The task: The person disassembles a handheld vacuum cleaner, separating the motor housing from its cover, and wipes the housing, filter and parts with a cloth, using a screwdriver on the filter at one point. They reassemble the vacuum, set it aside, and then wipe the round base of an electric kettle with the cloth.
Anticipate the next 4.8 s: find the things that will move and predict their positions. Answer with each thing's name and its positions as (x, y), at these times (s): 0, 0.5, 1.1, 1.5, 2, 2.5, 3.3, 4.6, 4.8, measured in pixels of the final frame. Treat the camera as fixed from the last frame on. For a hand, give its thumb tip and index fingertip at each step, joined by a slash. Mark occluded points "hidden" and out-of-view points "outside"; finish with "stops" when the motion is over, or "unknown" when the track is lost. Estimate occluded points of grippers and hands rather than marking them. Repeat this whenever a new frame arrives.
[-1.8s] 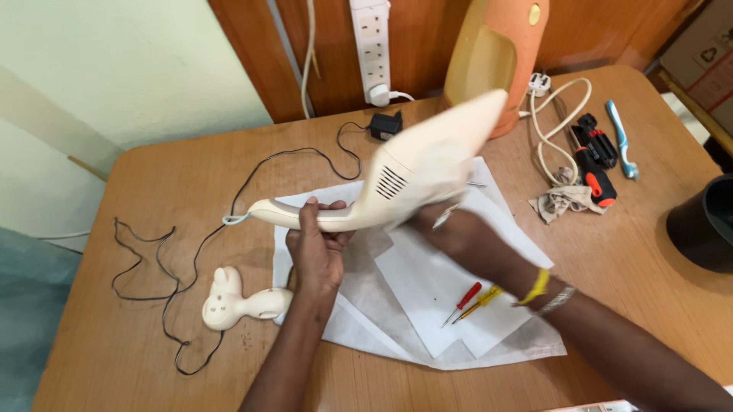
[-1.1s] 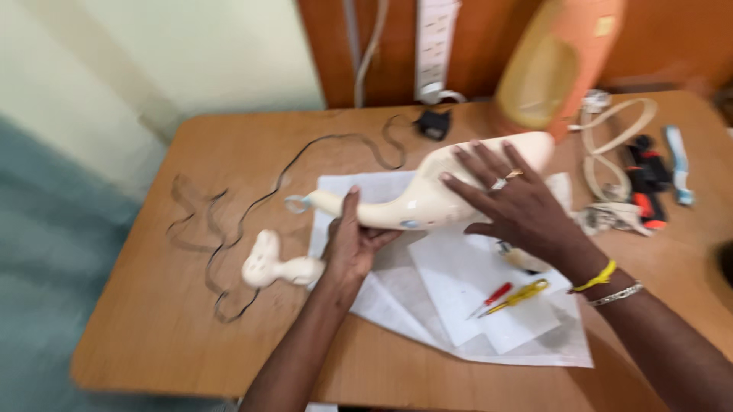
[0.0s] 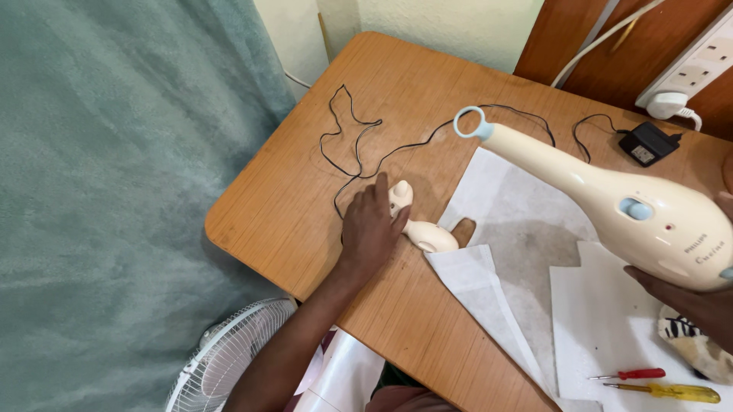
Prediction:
cream handheld vacuum cleaner: (636, 217) (637, 213) (661, 209) (639, 187) (587, 123) (579, 108) (467, 46) (485, 65) (483, 69)
cream vacuum charging dock: (410, 223) (419, 224) (434, 144) (405, 73) (381, 61) (380, 75) stops
thin black charger cord: (366, 174) (366, 174) (367, 173) (394, 153) (396, 150) (362, 158) (377, 153) stops
left hand: (408, 216)/(384, 175) (412, 242)/(423, 219) (435, 160)/(421, 144) (422, 75)/(405, 63) (409, 54)/(395, 48) (464, 138)/(470, 118) (392, 88)/(320, 54) (390, 89)/(357, 44) (389, 90)/(362, 50)
right hand: (635, 272)/(637, 241) (636, 276)/(706, 211) (650, 275)/(713, 214) (634, 254)/(714, 177) (585, 187)/(647, 104) (568, 162)/(617, 84) (472, 72)/(485, 9) (486, 91)/(504, 28) (486, 98)/(504, 38)

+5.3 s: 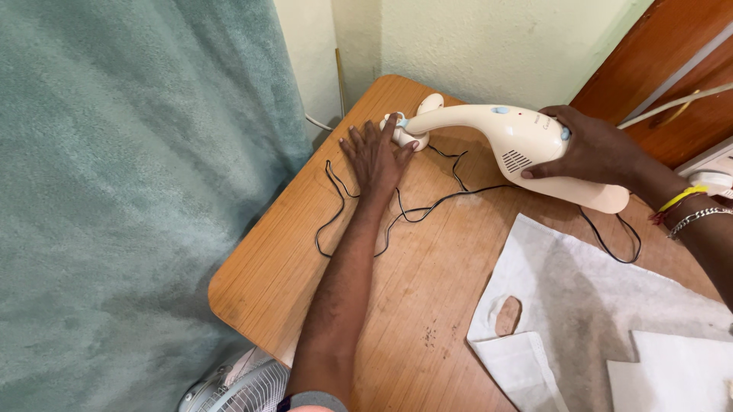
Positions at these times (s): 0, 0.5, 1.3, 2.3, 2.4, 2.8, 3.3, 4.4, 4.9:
cream handheld vacuum cleaner: (521, 147) (516, 149) (513, 150) (508, 150) (505, 148) (505, 154) (515, 145) (503, 149) (507, 150)
thin black charger cord: (407, 214) (407, 214) (419, 247) (428, 241) (429, 245) (414, 255) stops
left hand: (420, 142)/(395, 106) (431, 145)/(411, 112) (460, 222)/(467, 212) (449, 169)/(458, 168) (448, 166)/(455, 167) (419, 129)/(429, 142) (435, 147)/(373, 101) (430, 145)/(389, 90) (421, 137)/(407, 98)
right hand: (526, 177)/(543, 116) (524, 186)/(540, 124) (521, 184)/(534, 123) (514, 186)/(529, 126) (514, 185)/(528, 126) (513, 189)/(527, 129) (520, 179)/(540, 120) (508, 171)/(528, 101) (530, 184)/(565, 105)

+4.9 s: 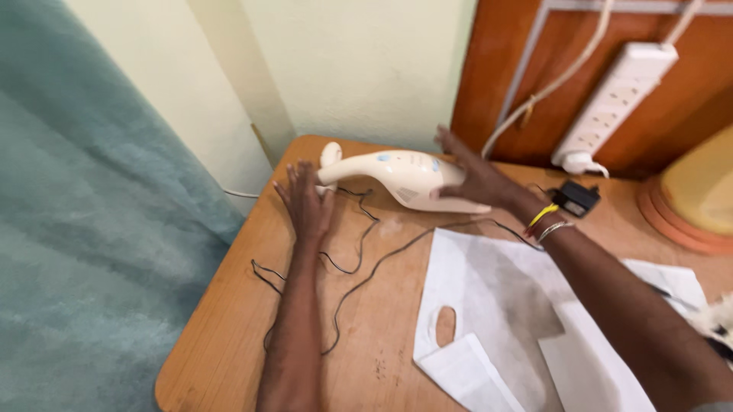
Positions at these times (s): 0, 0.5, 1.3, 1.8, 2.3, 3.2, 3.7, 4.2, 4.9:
black power adapter: (576, 198) (576, 198) (576, 198) (555, 187) (531, 183) (541, 187) stops
cream cloth with black leaf print: (717, 326) (717, 326) (717, 326) (717, 326) (717, 326) (717, 326) (717, 326) (717, 326) outside
white foam sheet: (596, 360) (596, 360) (596, 360) (596, 360) (596, 360) (596, 360) outside (630, 397) (579, 376)
white fabric bag with handle cutout: (538, 326) (538, 326) (618, 390) (589, 383) (563, 360) (553, 365) stops
left hand: (336, 183)/(312, 154) (400, 241)/(401, 226) (485, 379)/(484, 340) outside (490, 333)/(485, 316) (513, 386)/(502, 321) (534, 383)/(515, 336) (509, 337)/(507, 313) (490, 330)/(491, 304)
right hand: (435, 201)/(441, 130) (466, 204)/(459, 163) (596, 253)/(596, 219) (563, 195)/(558, 178) (532, 190)/(535, 173) outside outside outside outside

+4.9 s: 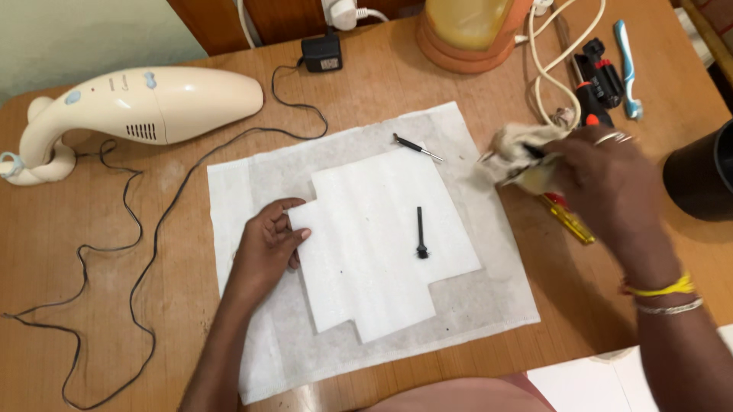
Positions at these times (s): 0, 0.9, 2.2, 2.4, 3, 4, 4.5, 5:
cream cloth with black leaf print: (525, 158) (557, 179) stops
small black precision screwdriver: (417, 148) (412, 147) (473, 205) stops
orange and yellow electric kettle: (472, 29) (472, 29) outside outside outside outside outside outside
round orange kettle base: (465, 57) (465, 57) (465, 57) (465, 57) (465, 57) (408, 94) (363, 163) (368, 178)
left hand: (312, 230)/(309, 204) (389, 222)/(383, 196) (385, 219)/(380, 193) (386, 220)/(381, 194) (438, 86)/(434, 53) (421, 89)/(415, 77) (377, 159)/(361, 152) (375, 176)/(361, 171)
right hand: (550, 174)/(543, 157) (424, 159)/(427, 143) outside outside outside outside outside outside

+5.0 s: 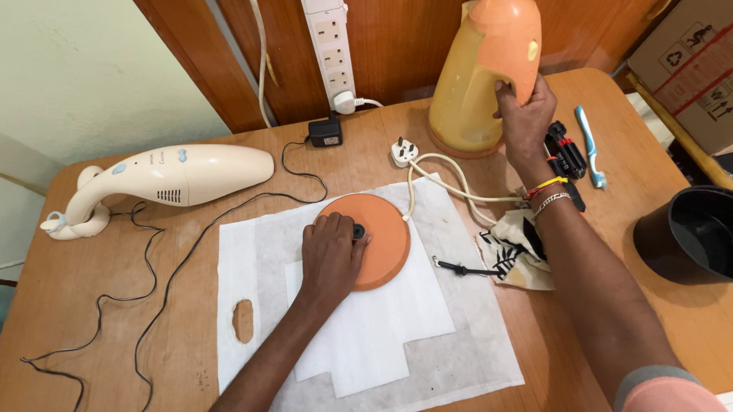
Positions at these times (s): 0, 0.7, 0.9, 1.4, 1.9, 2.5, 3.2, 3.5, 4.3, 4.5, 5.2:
cream cloth with black leaf print: (518, 252) (518, 252) (518, 252) (518, 252) (518, 252) (518, 252) (518, 252) (518, 252) (518, 252) (518, 252) (527, 223)
orange and yellow electric kettle: (483, 74) (473, 119) stops
round orange kettle base: (361, 240) (361, 239) (356, 242) (352, 296) (369, 301) stops
white three-pin plug with cream cord: (403, 151) (405, 147) (422, 97) (401, 125) stops
left hand: (368, 238)/(355, 234) (371, 237)/(355, 225) (366, 241)/(350, 230) (363, 291)/(339, 278) (357, 269)/(337, 265) (330, 259)/(323, 265) (343, 216)/(340, 214) (414, 238)/(413, 234) outside outside (320, 288)/(320, 275)
right hand: (500, 81)/(506, 75) (431, 159)/(433, 159) (446, 132)/(447, 129) (424, 143)/(423, 143) (364, 219)/(360, 214) (455, 221)/(458, 214) (591, 332)/(591, 328) (635, 343)/(631, 346) outside outside (562, 231)/(556, 209)

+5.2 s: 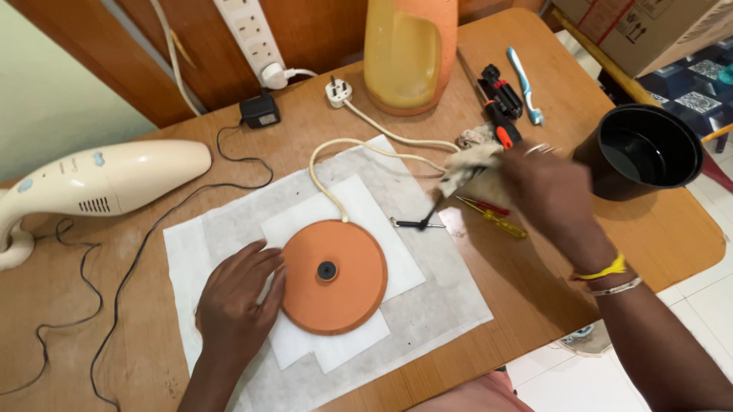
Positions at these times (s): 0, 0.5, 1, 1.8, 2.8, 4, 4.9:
cream cloth with black leaf print: (475, 169) (431, 208) (327, 217) (380, 271) (404, 300) (421, 309) (432, 300)
left hand: (282, 271)/(280, 258) (329, 322)/(293, 232) (331, 335)/(275, 222) (330, 335)/(273, 223) (399, 290)/(395, 289) (413, 293)/(412, 287) (420, 301)/(423, 289)
right hand: (509, 171)/(500, 151) (471, 220)/(454, 199) (352, 237)/(328, 229) (420, 282)/(408, 274) (446, 258)/(444, 243) (432, 294)/(424, 269) (431, 311)/(410, 271)

